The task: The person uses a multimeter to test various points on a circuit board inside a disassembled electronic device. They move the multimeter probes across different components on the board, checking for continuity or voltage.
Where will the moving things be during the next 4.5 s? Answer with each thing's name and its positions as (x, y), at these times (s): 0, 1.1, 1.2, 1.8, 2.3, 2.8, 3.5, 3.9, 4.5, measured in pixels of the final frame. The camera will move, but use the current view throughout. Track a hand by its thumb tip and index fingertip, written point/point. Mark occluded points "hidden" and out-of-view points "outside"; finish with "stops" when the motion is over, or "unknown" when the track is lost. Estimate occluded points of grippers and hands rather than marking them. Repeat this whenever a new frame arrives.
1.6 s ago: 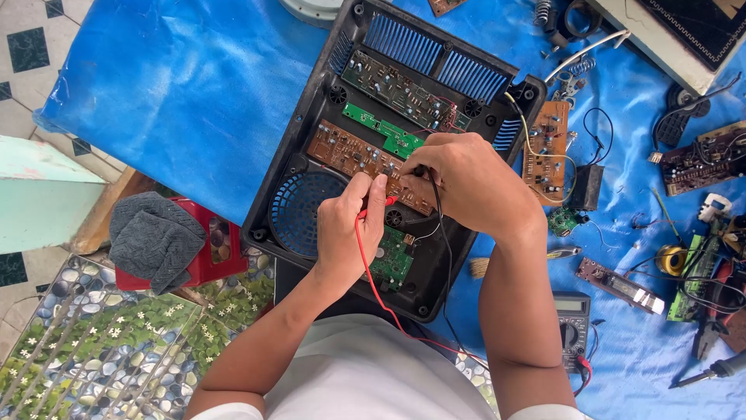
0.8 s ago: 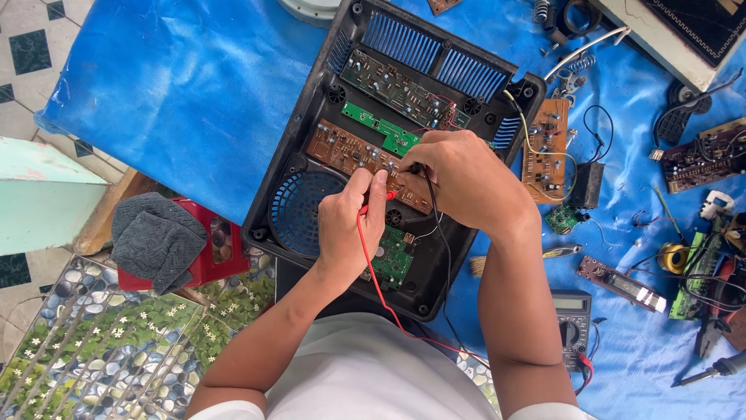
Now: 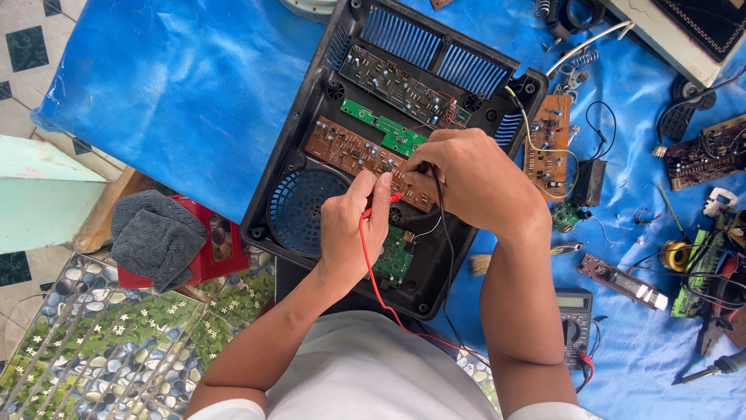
red multimeter probe: (382, 204) (384, 205) (384, 205) (386, 206) (390, 207) (388, 206) (397, 187) stops
black multimeter probe: (427, 167) (426, 170) (426, 170) (427, 170) (428, 169) (439, 168) (438, 157) stops
left hand: (386, 177)/(380, 206) (387, 177)/(381, 206) (387, 177)/(381, 206) (388, 179)/(382, 209) (394, 179)/(386, 209) (391, 178)/(384, 209) (401, 159)/(391, 189) (403, 152)/(395, 181) (403, 150)/(394, 182)
right hand: (411, 176)/(410, 173) (410, 179)/(411, 175) (409, 180)/(412, 177) (413, 179)/(416, 179) (415, 179)/(417, 177) (423, 176)/(423, 174) (423, 166)/(424, 162) stops

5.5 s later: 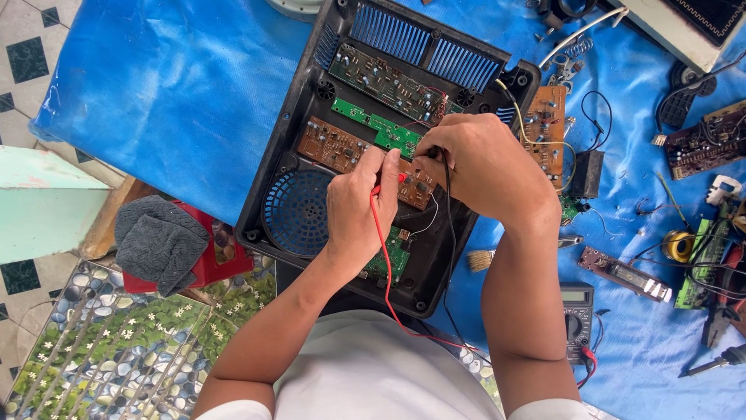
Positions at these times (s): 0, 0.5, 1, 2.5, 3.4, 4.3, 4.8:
red multimeter probe: (390, 183) (398, 186) (399, 186) (410, 188) (414, 189) (413, 200) (413, 199)
black multimeter probe: (435, 152) (438, 152) (437, 154) (448, 153) (453, 154) (456, 160) (469, 153)
left hand: (395, 151)/(389, 184) (403, 156)/(396, 186) (404, 157)/(397, 186) (417, 158)/(408, 189) (422, 159)/(411, 191) (422, 175)/(410, 203) (421, 170)/(411, 199)
right hand: (417, 159)/(420, 157) (421, 161)/(423, 159) (423, 161)/(422, 157) (432, 161)/(432, 158) (438, 163)/(437, 161) (440, 172)/(436, 166) (450, 164)/(444, 160)

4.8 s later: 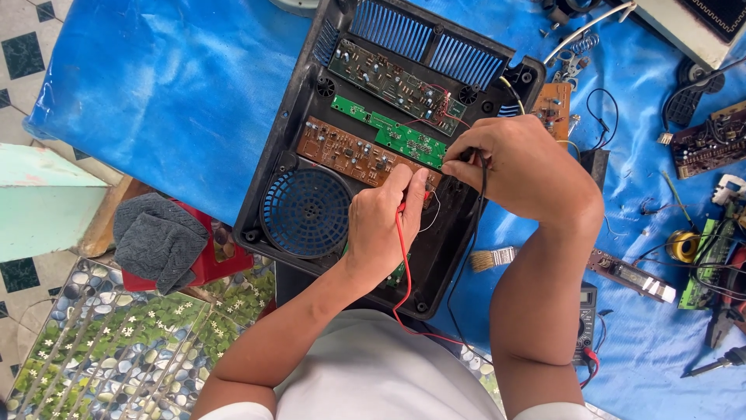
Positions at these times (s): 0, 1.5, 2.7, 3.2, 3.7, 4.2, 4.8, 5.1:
red multimeter probe: (414, 201) (398, 199) (400, 200) (400, 203) (401, 205) (382, 205) stops
black multimeter probe: (471, 154) (443, 170) (441, 167) (441, 171) (440, 171) (436, 166) (427, 166) (427, 167)
left hand: (422, 172)/(412, 201) (404, 176)/(393, 198) (407, 176)/(395, 198) (408, 178)/(396, 199) (409, 180)/(397, 201) (388, 181)/(374, 208) (392, 179)/(377, 206) (391, 179)/(379, 204)
right hand: (451, 165)/(446, 161) (424, 183)/(425, 185) (425, 178)/(427, 180) (421, 183)/(423, 183) (420, 183)/(421, 182) (416, 174)/(417, 174) (408, 176)/(408, 173) (407, 176)/(411, 177)

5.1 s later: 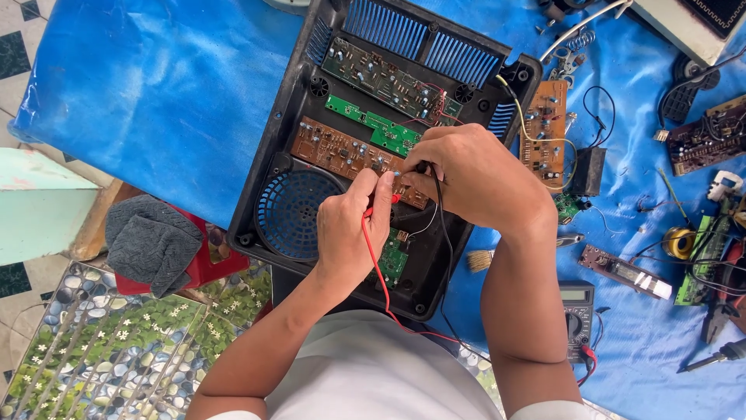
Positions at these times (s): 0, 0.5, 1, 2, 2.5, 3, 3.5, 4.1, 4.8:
red multimeter probe: (382, 204) (380, 204) (378, 205) (374, 204) (371, 206) (368, 202) (369, 200) (369, 200) (360, 200)
black multimeter probe: (424, 167) (423, 167) (422, 164) (420, 165) (414, 169) (417, 166) (415, 166) (416, 164) (408, 170)
left hand: (388, 180)/(376, 205) (385, 178)/(372, 205) (383, 180)/(370, 208) (379, 179)/(365, 208) (375, 181)/(361, 210) (372, 177)/(358, 207) (372, 174)/(361, 204) (372, 175)/(360, 204) (363, 175)/(352, 204)
right hand: (404, 176)/(408, 177) (409, 176)/(405, 176) (418, 170)/(403, 171) (403, 174)/(400, 171) (403, 174)/(402, 188) (399, 172)/(396, 174) (400, 171)/(396, 174) (411, 169)/(397, 173) (385, 178)/(394, 183)

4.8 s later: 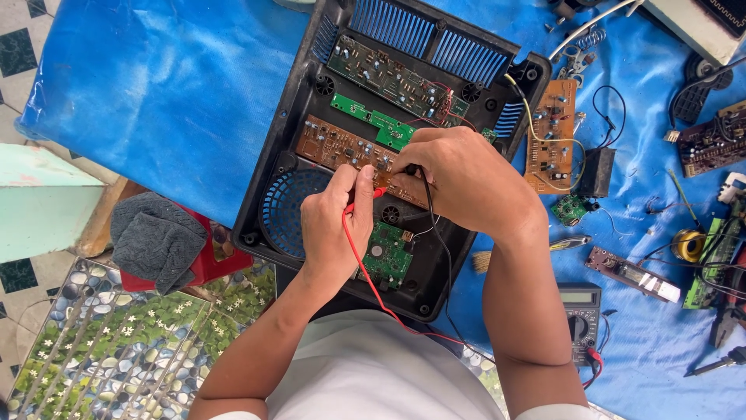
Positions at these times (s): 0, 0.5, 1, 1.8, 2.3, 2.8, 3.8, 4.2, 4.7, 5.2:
red multimeter probe: (365, 199) (364, 200) (352, 197) (350, 198) (380, 171) (370, 150) (429, 144) stops
black multimeter probe: (414, 169) (413, 170) (409, 164) (415, 160) (496, 129) (510, 118) (495, 111) stops
left hand: (368, 174)/(357, 203) (367, 174)/(355, 204) (352, 171)/(341, 203) (350, 171)/(344, 201) (383, 141)/(370, 175) (375, 118)/(358, 156) (443, 117)/(425, 144) stops
right hand: (390, 177)/(399, 182) (390, 180)/(395, 181) (389, 168)/(391, 172) (391, 164)/(391, 162) (461, 134)/(463, 128) (476, 123)/(475, 119) (469, 109)/(462, 99) stops

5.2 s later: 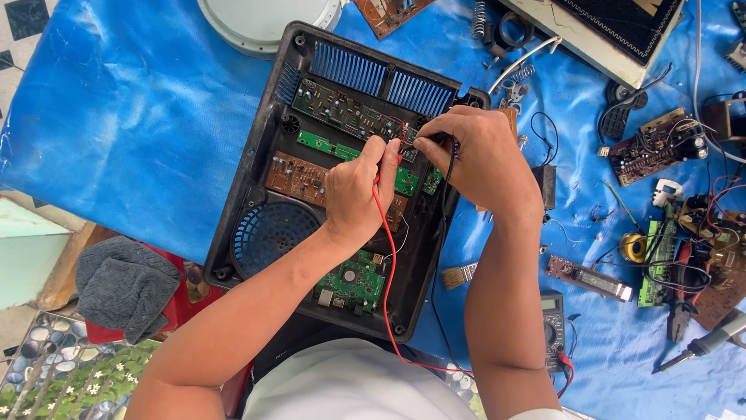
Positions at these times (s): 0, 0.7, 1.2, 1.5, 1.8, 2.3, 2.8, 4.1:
red multimeter probe: (388, 168) (387, 168) (386, 166) (385, 166) (375, 162) (364, 154) (374, 153) (386, 145)
black multimeter probe: (444, 139) (438, 140) (440, 137) (440, 138) (441, 138) (437, 125) (429, 123) (426, 113)
left hand: (397, 143)/(385, 167) (397, 143)/(385, 168) (394, 141)/(383, 167) (393, 139)/(382, 165) (376, 134)/(379, 163) (362, 124)/(360, 153) (378, 124)/(372, 152) (394, 118)/(382, 144)
right hand: (421, 139)/(415, 133) (415, 141)/(410, 134) (418, 139)/(412, 131) (418, 139)/(411, 133) (416, 137)/(411, 131) (412, 121)/(409, 118) (408, 118)/(406, 117) (401, 103)/(405, 114)

